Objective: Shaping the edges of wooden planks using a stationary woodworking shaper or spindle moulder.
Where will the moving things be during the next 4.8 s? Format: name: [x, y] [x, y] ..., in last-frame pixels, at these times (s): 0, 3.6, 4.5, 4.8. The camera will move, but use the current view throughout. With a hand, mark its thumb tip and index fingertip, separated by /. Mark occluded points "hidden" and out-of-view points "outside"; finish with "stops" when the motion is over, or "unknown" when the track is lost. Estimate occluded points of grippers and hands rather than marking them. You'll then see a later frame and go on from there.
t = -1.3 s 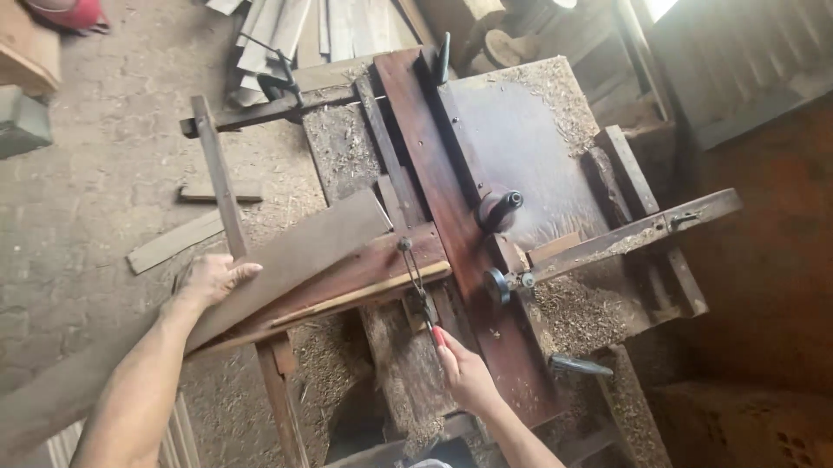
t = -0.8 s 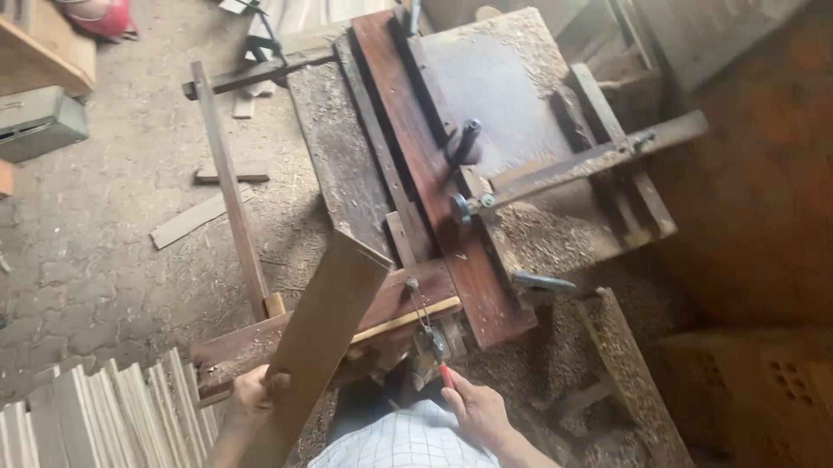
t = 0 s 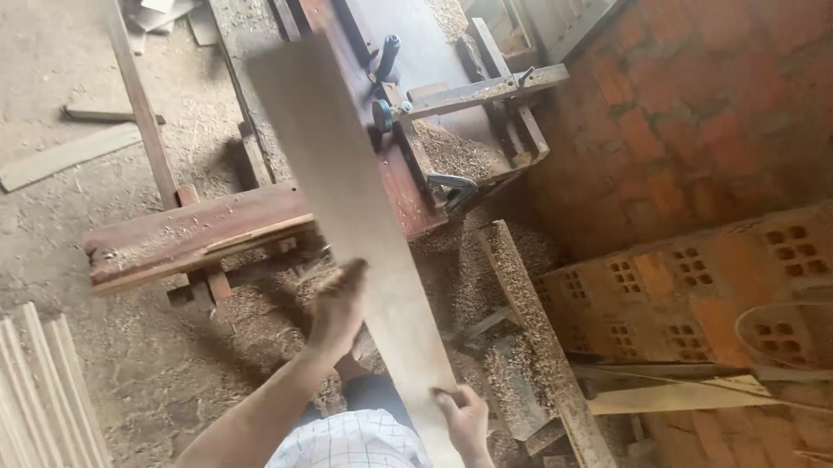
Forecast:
long pale wooden plank: [364, 254] [363, 134] [372, 157] [369, 142]
left hand: [359, 272]/[366, 293] [316, 13]/[299, 21] [362, 119]/[336, 125] [359, 105]/[333, 107]
right hand: [439, 397]/[439, 402] [441, 285]/[451, 306] [449, 311]/[455, 311] [442, 286]/[450, 292]

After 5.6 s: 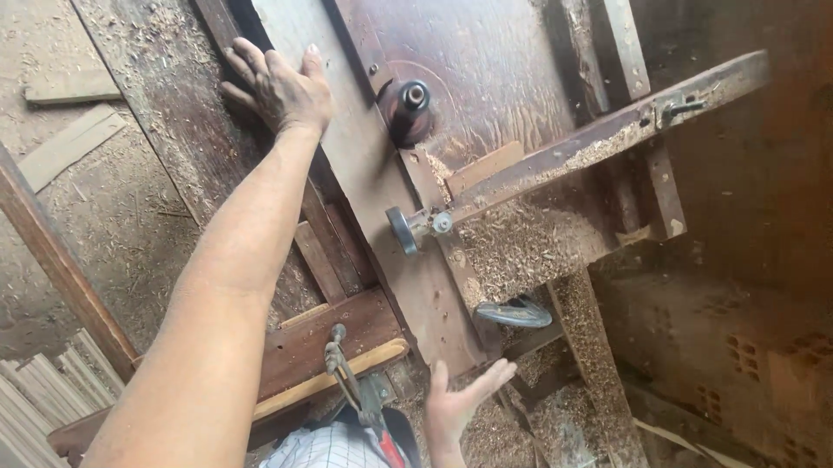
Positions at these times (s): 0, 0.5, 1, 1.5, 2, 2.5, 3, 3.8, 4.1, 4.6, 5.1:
long pale wooden plank: [358, 156] [343, 126] [326, 98] [319, 67] [346, 80] [326, 61] [295, 4] [273, 19] [251, 38] stops
small wood splinter: hidden hidden hidden hidden hidden hidden hidden [398, 189] [398, 189] [380, 181] [356, 222]
left hand: [312, 49]/[275, 57] [294, 13]/[254, 17] outside [374, 171]/[324, 170] [377, 166]/[335, 157] [355, 124]/[295, 103] [309, 40]/[263, 35] [255, 79]/[232, 69] [273, 196]/[242, 184] [353, 242]/[333, 243] [274, 219]/[251, 222]
right hand: [448, 364]/[497, 350] [373, 349]/[390, 305] [344, 301]/[359, 256] [353, 297]/[368, 254] [356, 281]/[359, 242] [329, 245]/[338, 206] [286, 167]/[301, 123] [225, 185]/[236, 146] [259, 296]/[269, 267] [369, 201]/[383, 200] [372, 183]/[375, 184]

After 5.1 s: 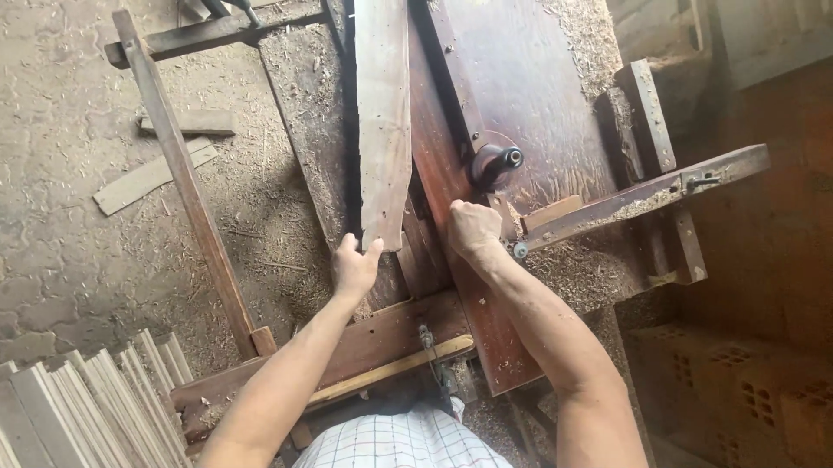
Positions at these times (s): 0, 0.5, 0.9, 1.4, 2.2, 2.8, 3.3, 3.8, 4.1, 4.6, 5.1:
long pale wooden plank: [383, 104] [374, 134] [339, 171] [344, 179] [344, 252] [353, 294] [346, 283] [359, 286] [366, 265] [355, 253] outside
red-handled toggle clamp: [440, 374] [440, 374] [440, 374] [440, 374] [440, 374] [440, 374] [440, 374] [440, 374] [440, 374] [444, 353] [446, 349]
small wood splinter: [458, 246] [442, 280] hidden hidden hidden hidden hidden hidden hidden hidden hidden
left hand: [379, 241]/[357, 241] [346, 275]/[349, 273] [320, 333]/[334, 329] [350, 364]/[365, 364] [346, 413]/[351, 418] [349, 436]/[353, 447] [352, 427]/[355, 438] [360, 422]/[365, 431] [383, 430]/[393, 428] [399, 385]/[413, 392] [367, 182]/[358, 183]
right hand: [460, 219]/[461, 220] [461, 250]/[456, 246] [494, 375]/[493, 361] [418, 321]/[416, 304] [396, 369]/[384, 366] [420, 397]/[404, 397] [421, 400]/[401, 392] [437, 391]/[425, 387] [438, 375]/[425, 374] [445, 388]/[448, 380] [441, 369]/[452, 345]

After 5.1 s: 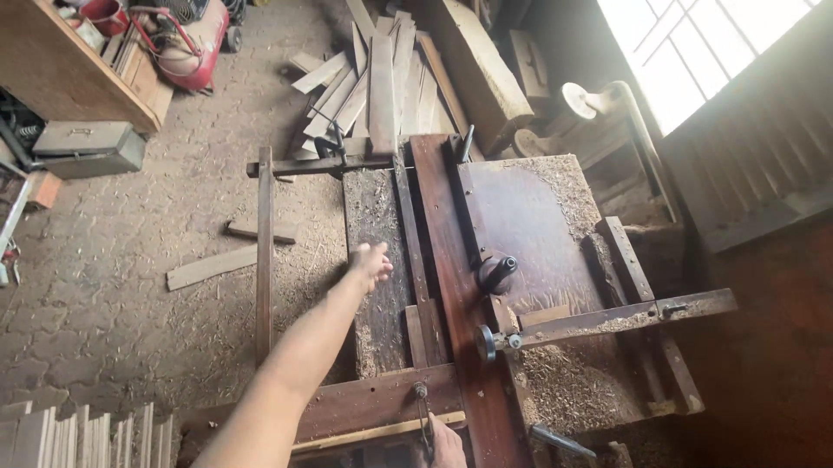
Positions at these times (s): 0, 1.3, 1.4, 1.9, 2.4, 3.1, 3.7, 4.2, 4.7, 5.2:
long pale wooden plank: [582, 467] [582, 467] [582, 467] outside outside outside outside outside outside [257, 446]
red-handled toggle clamp: [427, 429] [428, 455] stops
left hand: [385, 247]/[379, 248] outside outside outside outside outside outside outside outside [214, 416]/[200, 416]
right hand: [419, 444]/[433, 414] outside outside outside outside outside outside outside outside outside

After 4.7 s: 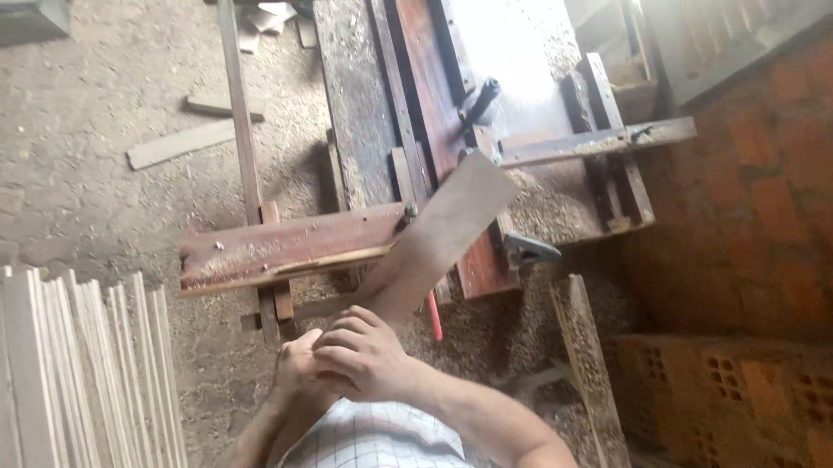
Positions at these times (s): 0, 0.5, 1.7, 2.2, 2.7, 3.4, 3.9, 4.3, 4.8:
long pale wooden plank: [358, 331] [281, 210] [335, 147] [297, 161] [292, 168] [410, 76] [442, 63] [444, 58] [442, 53]
reddish wooden sliding carriage: [302, 250] [302, 250] [302, 250] [302, 250] [302, 250] [314, 220] [322, 197] stops
red-handled toggle clamp: [429, 299] [432, 253] [433, 256] [434, 270] [433, 270] [397, 230] stops
left hand: [343, 364]/[334, 351] [248, 217]/[233, 230] [394, 248]/[388, 215] [390, 247]/[385, 212] [390, 248]/[383, 216] [391, 202]/[392, 169] [397, 188]/[398, 155] [397, 184]/[401, 151] [399, 181]/[399, 150]
right hand: [318, 375]/[315, 358] [439, 309]/[434, 299] [448, 192]/[452, 177] [426, 300]/[432, 296] [443, 265]/[443, 266] [427, 171]/[443, 143] [432, 155]/[446, 129] stops

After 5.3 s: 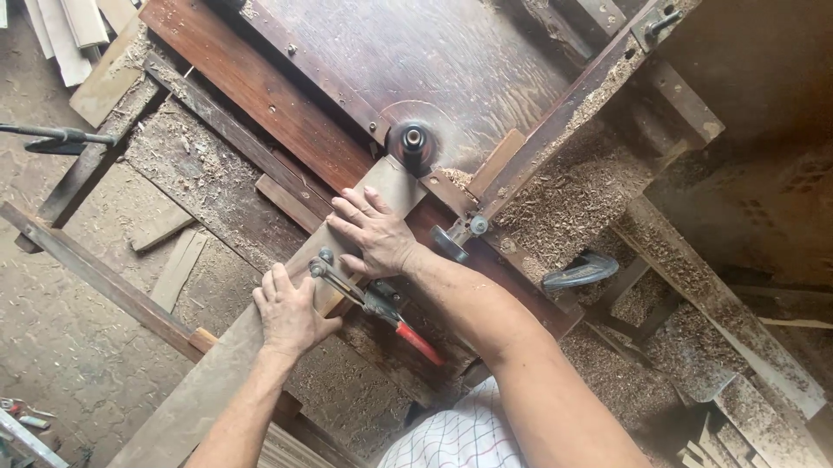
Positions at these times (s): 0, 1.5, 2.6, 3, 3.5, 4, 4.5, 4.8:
long pale wooden plank: [247, 344] [230, 349] [160, 373] [154, 392] [145, 373] [161, 418] outside outside
reddish wooden sliding carriage: [286, 351] [277, 347] [267, 314] [279, 275] [293, 256] [308, 259] stops
red-handled toggle clamp: [376, 306] [376, 306] [376, 306] [364, 220] [373, 217] [356, 237] [376, 263] [425, 311]
left hand: [341, 323]/[312, 286] [330, 317]/[304, 283] [299, 290]/[265, 252] [268, 286]/[224, 265] [245, 290]/[222, 269] [228, 306]/[188, 306] outside outside
right hand: [345, 260]/[332, 215] [339, 254]/[324, 209] [296, 225]/[273, 180] [356, 292]/[353, 270] [358, 297]/[356, 292] [360, 318]/[362, 313] [400, 372]/[389, 345] [464, 436]/[448, 401]

